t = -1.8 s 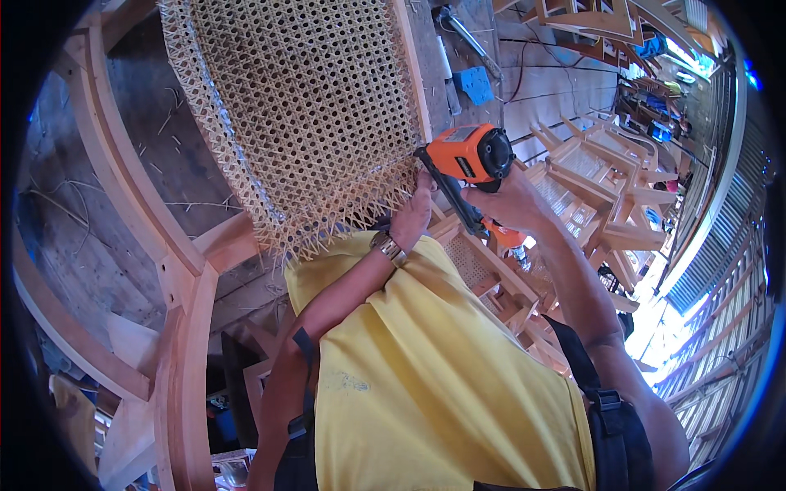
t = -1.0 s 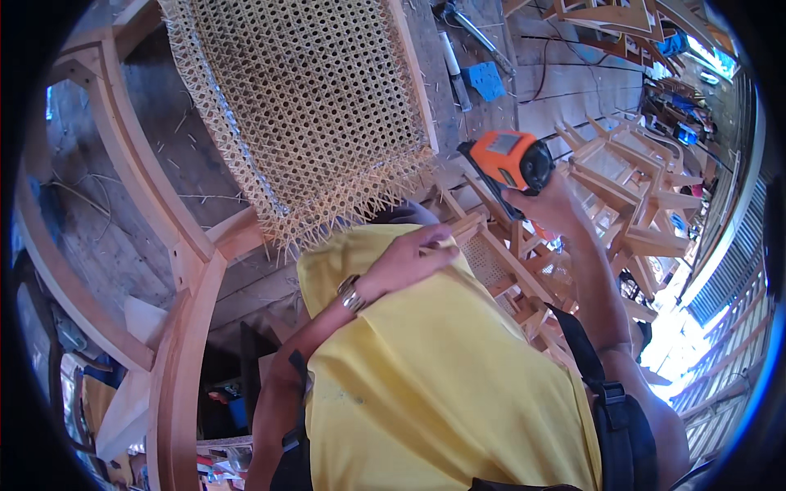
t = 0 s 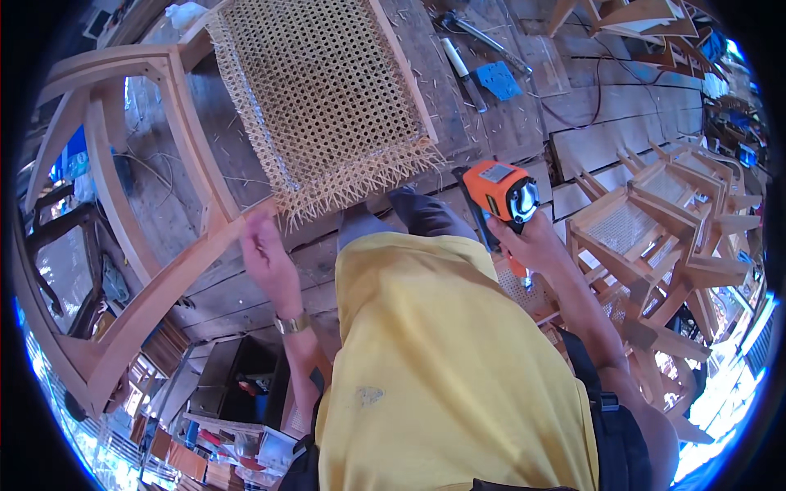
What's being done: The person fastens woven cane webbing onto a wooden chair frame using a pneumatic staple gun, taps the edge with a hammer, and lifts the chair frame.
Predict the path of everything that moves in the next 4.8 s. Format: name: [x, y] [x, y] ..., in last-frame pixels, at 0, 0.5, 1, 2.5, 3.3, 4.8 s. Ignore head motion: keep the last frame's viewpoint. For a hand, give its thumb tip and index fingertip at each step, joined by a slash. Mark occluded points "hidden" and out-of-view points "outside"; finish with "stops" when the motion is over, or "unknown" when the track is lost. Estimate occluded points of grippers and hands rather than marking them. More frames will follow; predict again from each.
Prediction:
orange pneumatic staple gun: [499, 199] [468, 158] [446, 154] [427, 147] [427, 152] [403, 160]
wooden chair frame with cane webbing: [260, 135] [263, 139] [274, 145] [271, 135] [274, 135] [283, 142]
left hand: [267, 225]/[259, 213] [239, 151]/[249, 145] [253, 137]/[273, 126] [254, 135]/[276, 123] [256, 135]/[275, 122] [259, 135]/[281, 120]
right hand: [491, 225]/[494, 214] [457, 181]/[461, 178] [432, 175]/[441, 165] [418, 174]/[430, 155] [414, 180]/[427, 162] [399, 188]/[404, 160]

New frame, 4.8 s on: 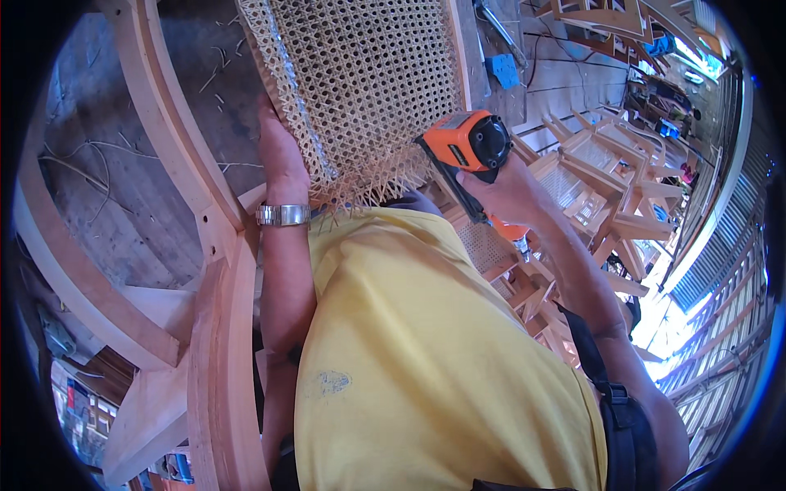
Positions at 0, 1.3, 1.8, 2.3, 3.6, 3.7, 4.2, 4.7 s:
orange pneumatic staple gun: [464, 150] [454, 155] [443, 164] [441, 164] [427, 169] [428, 167] [425, 168] [426, 173]
right hand: [463, 177]/[461, 148] [454, 191]/[448, 161] [438, 196]/[434, 168] [438, 193]/[433, 166] [424, 199]/[420, 173] [424, 197]/[420, 170] [422, 198]/[415, 170] [423, 208]/[418, 180]

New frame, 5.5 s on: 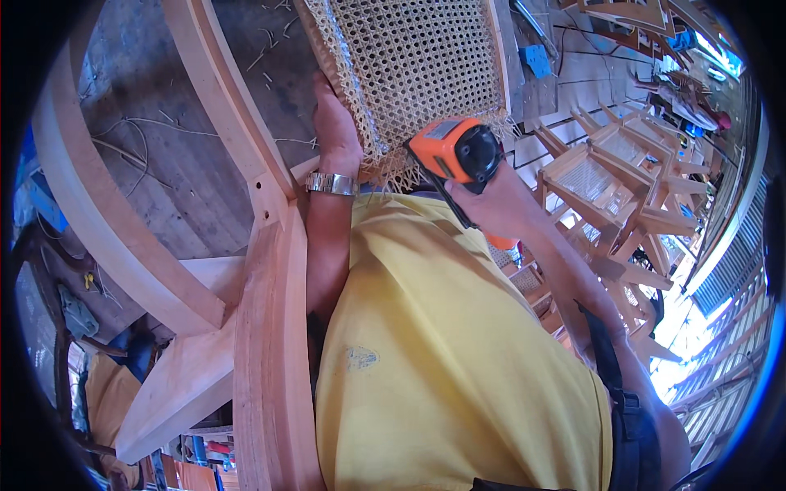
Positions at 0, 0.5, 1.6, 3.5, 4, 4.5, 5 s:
orange pneumatic staple gun: [454, 157] [486, 157] [459, 167] [566, 117] [577, 129] [588, 130] [582, 116]
blue staple box: [536, 60] [536, 60] [536, 60] [536, 60] [536, 60] [555, 80] [556, 81]
wooden chair frame with cane webbing: [356, 98] [352, 94] [355, 99] [291, 79] [386, 29] stops
left hand: [315, 75]/[347, 64] [317, 76]/[344, 64] [311, 75]/[345, 63] [271, 104]/[284, 100] [556, 61]/[539, 49] [555, 76]/[537, 71] [559, 81]/[547, 85]
right hand: [450, 186]/[447, 168] [480, 191]/[478, 158] [458, 201]/[456, 175] [566, 137]/[569, 124] [575, 142]/[575, 130] [583, 138]/[580, 138] [578, 126]/[575, 120]

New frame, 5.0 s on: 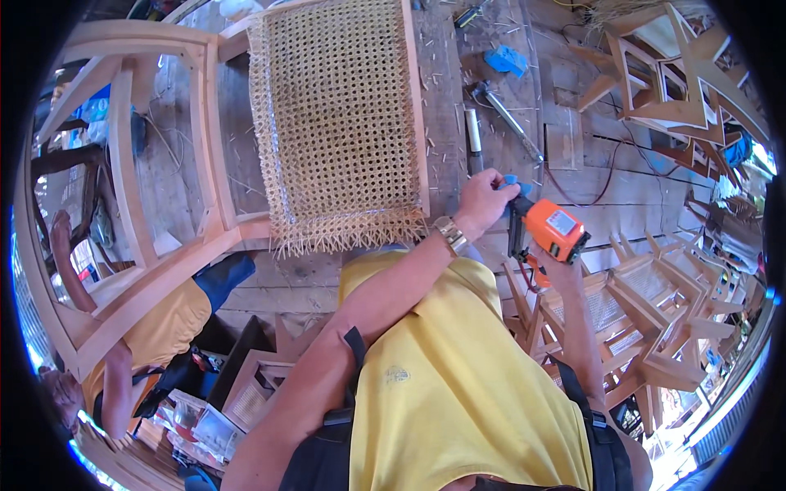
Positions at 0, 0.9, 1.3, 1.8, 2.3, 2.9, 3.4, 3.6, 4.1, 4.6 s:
orange pneumatic staple gun: [549, 233] [526, 235] [506, 197] [504, 191] [508, 153] [501, 157] stops
metal hammer: [507, 119] [507, 119] [507, 119] [507, 119] [507, 119] [505, 97] [501, 80] [499, 97] [455, 225] [435, 241]
blue staple box: [513, 187] [458, 38] [461, 46] stops
wooden chair frame with cane webbing: [270, 141] [270, 141] [270, 141] [264, 133] [266, 126] [263, 133] [272, 138] [271, 146] [278, 139] [276, 140]
left hand: [517, 187]/[503, 192] [474, 86]/[477, 60] [374, 207]/[350, 184] [218, 154]/[195, 167] [213, 131]/[203, 160] [198, 136]/[201, 159] [199, 133]/[203, 154] [201, 136]/[201, 155] [205, 128]/[204, 150] [204, 128]/[203, 150]
right hand: [535, 243]/[539, 236] [526, 250]/[515, 228] [514, 217]/[498, 196] [516, 209]/[505, 180] [514, 173]/[494, 143] [514, 113]/[517, 94] [510, 87]/[512, 78] [502, 115]/[506, 107] [453, 245]/[456, 243] [440, 251]/[445, 253]

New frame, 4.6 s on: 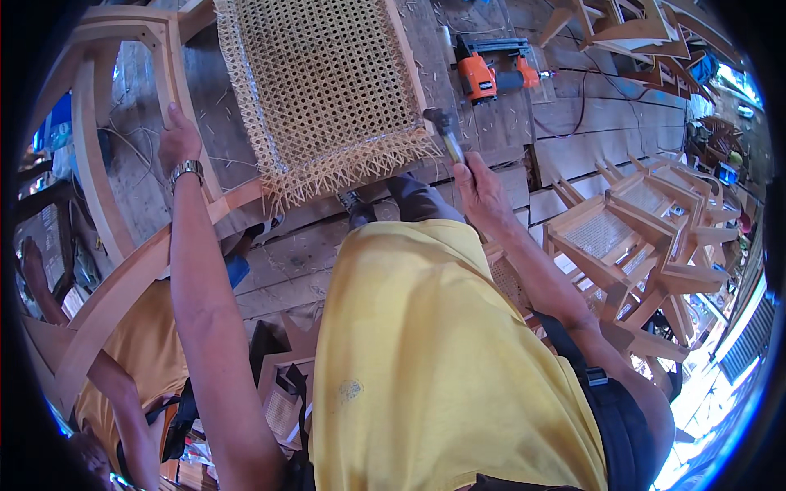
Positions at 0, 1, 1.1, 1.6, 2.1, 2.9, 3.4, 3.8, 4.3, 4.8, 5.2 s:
orange pneumatic staple gun: [490, 76] [490, 76] [490, 76] [490, 76] [487, 77] [505, 55] [487, 102] [460, 132] [455, 132] [453, 132] [448, 135]
metal hammer: [453, 147] [515, 139] [504, 133] [480, 132] [480, 94] stops
wooden chair frame with cane webbing: [252, 104] [237, 102] [237, 105] [241, 118] [251, 121] [251, 123] [261, 118] [267, 118] stops
right hand: [457, 165]/[461, 170] [504, 157]/[510, 154] [495, 148]/[503, 143] [489, 129]/[506, 121] [517, 99]/[514, 73] [519, 77]/[519, 56] [492, 136]/[490, 128] [465, 162]/[463, 145] [458, 163]/[462, 151] [459, 166]/[461, 155] [453, 167]/[453, 158]

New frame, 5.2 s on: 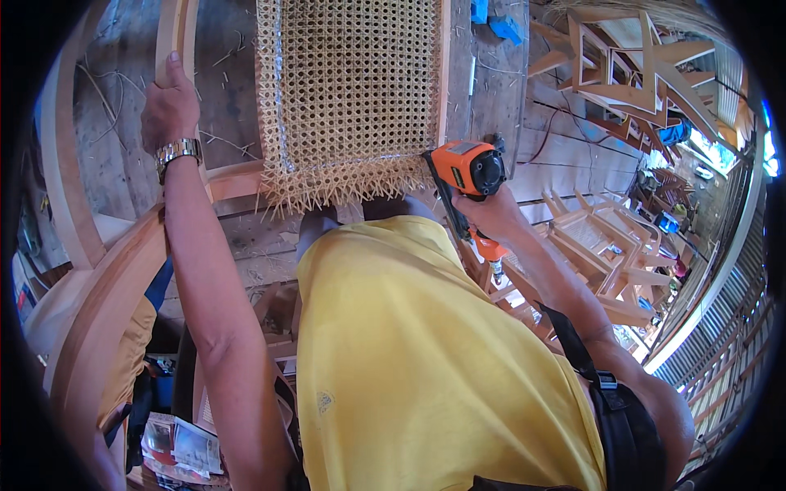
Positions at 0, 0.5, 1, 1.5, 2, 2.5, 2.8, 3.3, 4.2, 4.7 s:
orange pneumatic staple gun: [467, 176] [525, 166] [505, 97] stops
metal hammer: [494, 140] [494, 140] [494, 140] [479, 168] [496, 186] [466, 197] [470, 150] [471, 131] stops
wooden chair frame with cane webbing: [273, 92] [267, 80] [251, 80] [246, 70] [256, 53] [268, 43] [269, 54] [273, 59] [270, 87] [272, 86]
left hand: [177, 54]/[159, 89] [175, 57]/[162, 90] [167, 58]/[154, 91] [161, 60]/[156, 91] [168, 52]/[161, 83] [186, 53]/[166, 65] [226, 115]/[210, 93] [226, 125]/[221, 122] [241, 115]/[234, 111] [247, 113]/[236, 115]
right hand: [456, 201]/[456, 192] [521, 191]/[521, 176] [513, 119]/[512, 84] [480, 151]/[496, 149] [481, 171]/[483, 177] [451, 180]/[451, 185] [450, 133]/[458, 137] [435, 117]/[450, 125] [443, 121]/[453, 128] [444, 123]/[463, 130]

